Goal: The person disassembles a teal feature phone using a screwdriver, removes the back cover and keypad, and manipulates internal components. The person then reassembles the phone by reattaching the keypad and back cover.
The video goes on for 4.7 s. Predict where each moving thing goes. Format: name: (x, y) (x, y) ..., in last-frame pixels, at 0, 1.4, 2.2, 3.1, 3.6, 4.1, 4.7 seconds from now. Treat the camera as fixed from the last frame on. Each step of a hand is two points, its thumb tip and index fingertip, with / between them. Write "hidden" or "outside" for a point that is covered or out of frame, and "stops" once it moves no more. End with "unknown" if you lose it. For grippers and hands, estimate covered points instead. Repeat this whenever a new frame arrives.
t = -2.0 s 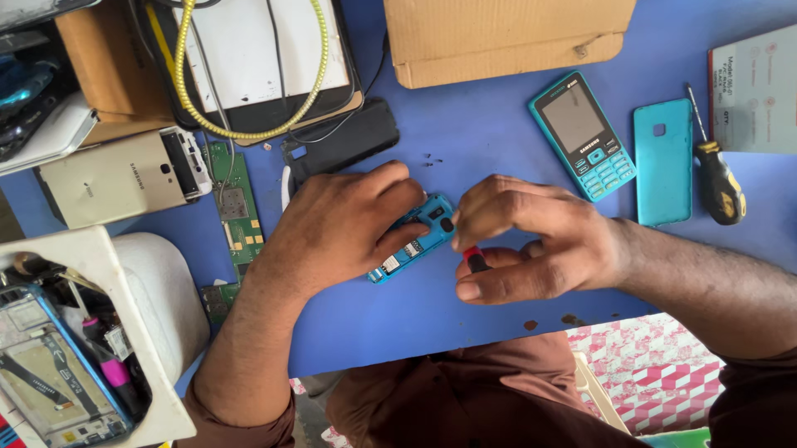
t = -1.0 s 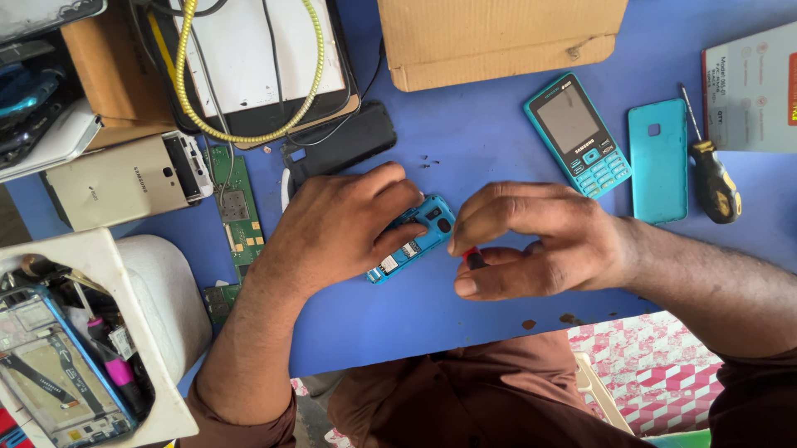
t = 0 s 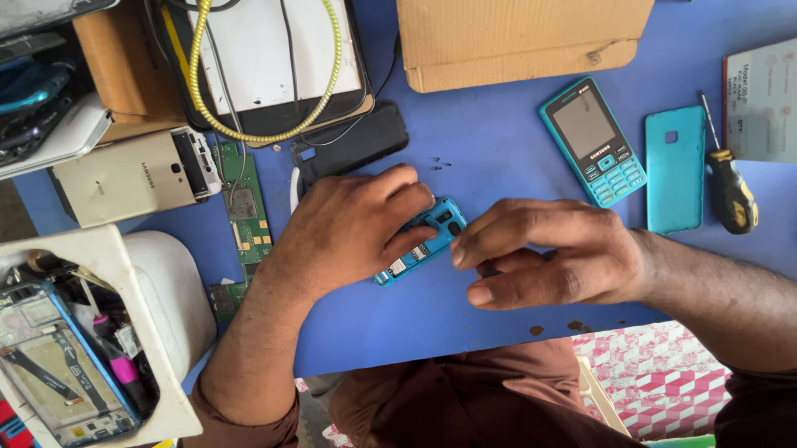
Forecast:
red and black precision screwdriver: (486, 268) (483, 262) hidden (525, 202) (529, 167) (526, 178) (541, 176)
left hand: (433, 240)/(417, 210) (436, 237)/(419, 208) (437, 238)/(420, 209) (440, 248)/(423, 218) (448, 201)/(433, 183) (450, 189)/(441, 184) (428, 184)/(410, 177)
right hand: (487, 282)/(472, 293) (489, 284)/(472, 279) (490, 283)/(489, 267) (520, 212)/(532, 188) (530, 176)/(567, 129) (532, 180)/(584, 143) (547, 181)/(610, 130)

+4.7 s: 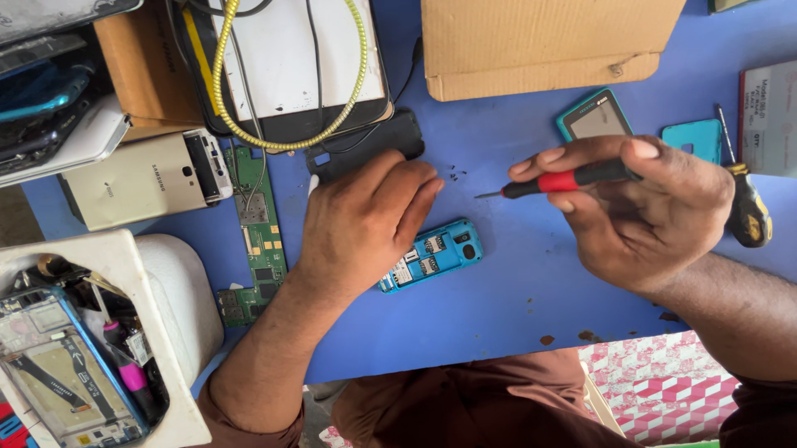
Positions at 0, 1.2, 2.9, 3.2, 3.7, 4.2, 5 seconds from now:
teal and black feature phone: (427, 258) (425, 255) (420, 240) (431, 247) (424, 262) stops
red and black precision screwdriver: (559, 182) (511, 227) hidden (514, 238) (480, 250) (472, 258) (472, 246)
left hand: (440, 188)/(422, 180) (453, 267)/(442, 221) (408, 213)/(407, 186) (447, 245)/(440, 210) (452, 269)/(441, 225) (447, 264)/(434, 224) (447, 259)/(437, 220)
right hand: (562, 188)/(634, 137) (505, 238)/(524, 211) (531, 279)/(536, 272) (507, 275)/(509, 267) (475, 277)/(478, 265) (466, 285)/(471, 282) (479, 262)/(471, 266)

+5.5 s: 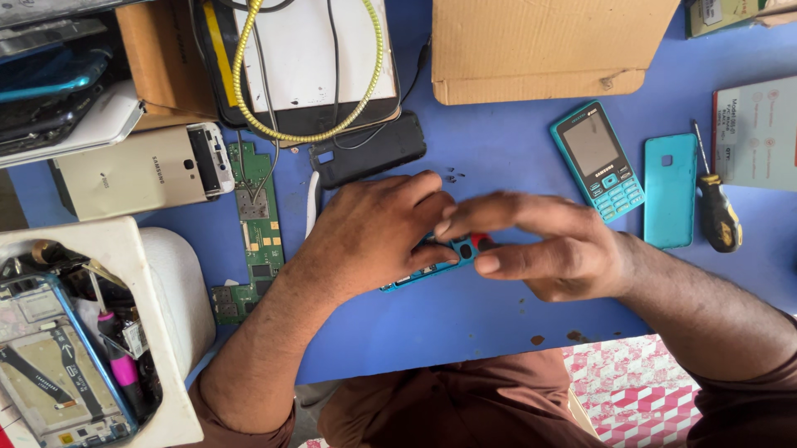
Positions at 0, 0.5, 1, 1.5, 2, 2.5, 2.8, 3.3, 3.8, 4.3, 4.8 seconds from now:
teal and black feature phone: (425, 259) (426, 259) (426, 260) (428, 259) (427, 260) (428, 260) (426, 260) (425, 260) (425, 260) (432, 250) (445, 245)
red and black precision screwdriver: (481, 241) (484, 250) (484, 250) (505, 225) (498, 226) (496, 225) (497, 225) (524, 192) (535, 181) (558, 194) (554, 196)
left hand: (450, 258)/(437, 218) (449, 262)/(436, 221) (451, 264)/(439, 221) (453, 271)/(442, 219) (455, 271)/(442, 217) (454, 272)/(444, 217) (452, 271)/(442, 217) (458, 227)/(440, 205) (454, 206)/(437, 187) (459, 290)/(424, 221) (446, 275)/(435, 216)
right hand: (485, 261)/(488, 262) (475, 278)/(484, 268) (483, 275)/(485, 265) (501, 233)/(509, 214) (493, 235)/(512, 216) (490, 236)/(512, 216) (491, 236)/(512, 215) (516, 202)/(559, 169) (521, 186)/(598, 145) (536, 211)/(626, 147) (541, 198)/(624, 147)

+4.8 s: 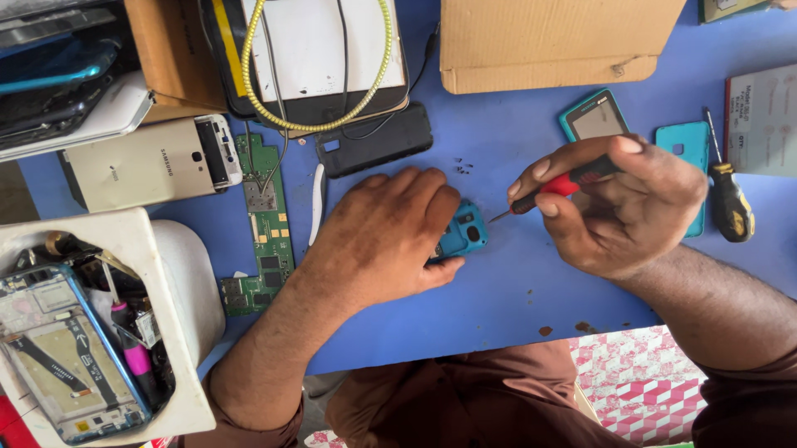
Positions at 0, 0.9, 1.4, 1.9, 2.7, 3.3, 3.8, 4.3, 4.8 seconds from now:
teal and black feature phone: (451, 238) (462, 216) (445, 206) (404, 193) (378, 216) (342, 186) (348, 181) (348, 179) (353, 169)
red and black precision screwdriver: (560, 187) (640, 173) (636, 232) (623, 223) (484, 263) (583, 203) (574, 207) (498, 220) (450, 215)
left hand: (451, 268)/(441, 208) (474, 243)/(466, 144) (453, 212)/(435, 132) (376, 193)/(390, 112) (327, 216)/(340, 141) (288, 198)/(293, 124) (308, 200)/(289, 123) (332, 203)/(274, 115) (384, 208)/(248, 79)
right hand: (548, 190)/(633, 135) (624, 186)/(691, 128) (606, 248)/(611, 207) (579, 250)/(662, 175) (508, 282)/(520, 239) (606, 216)/(650, 170) (587, 211)/(639, 183) (507, 207)/(502, 204) (494, 231)/(460, 205)

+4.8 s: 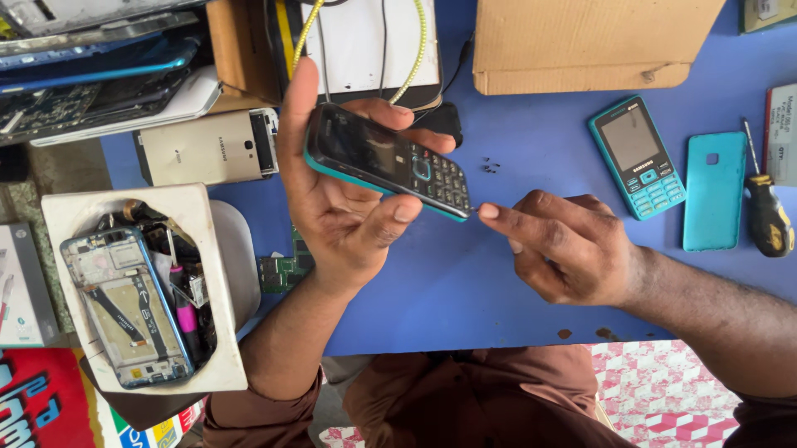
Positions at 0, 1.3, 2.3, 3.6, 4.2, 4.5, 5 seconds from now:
teal and black feature phone: (387, 161) (404, 162) (402, 152) stops
red and black precision screwdriver: (479, 212) (473, 237) (471, 223) (479, 214) (472, 228) (474, 222) (471, 219)
left hand: (414, 199)/(297, 72) (426, 207)/(348, 47) (431, 200)/(347, 51) (443, 202)/(333, 58) (442, 195)/(320, 58) (434, 192)/(328, 51) (435, 194)/(334, 50)
right hand: (523, 232)/(489, 202) (520, 250)/(487, 228) (517, 241)/(490, 215) (524, 231)/(503, 205) (532, 239)/(491, 219) (533, 236)/(493, 214) (536, 235)/(491, 212)

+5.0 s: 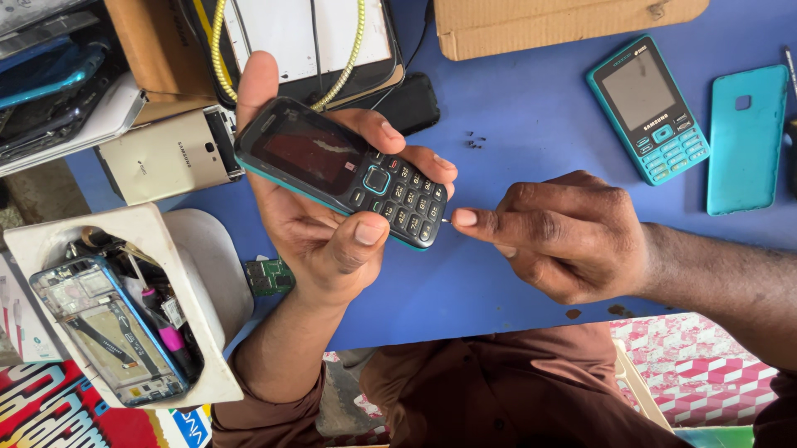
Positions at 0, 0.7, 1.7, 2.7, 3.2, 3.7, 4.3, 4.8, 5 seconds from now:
teal and black feature phone: (342, 171) (356, 170) (371, 171) (357, 156) (368, 176) (372, 165) hidden hidden hidden
red and black precision screwdriver: (448, 221) (458, 222) (456, 235) (540, 241) (494, 253) (495, 246) (459, 243) (464, 239) (466, 236)
left hand: (380, 217)/(261, 63) (380, 222)/(275, 60) (396, 220)/(306, 56) (395, 212)/(294, 45) (406, 247)/(318, 54) (405, 232)/(323, 41) (456, 156)/(340, 18) (470, 147)/(339, 28) (489, 130)/outside
right hand: (524, 230)/(465, 215) (519, 232)/(474, 210) (498, 232)/(473, 229) (501, 248)/(465, 226) (511, 270)/(470, 251) (509, 261)/(476, 242) (428, 253)/(405, 227) (460, 250)/(421, 232) (475, 255)/(440, 231)

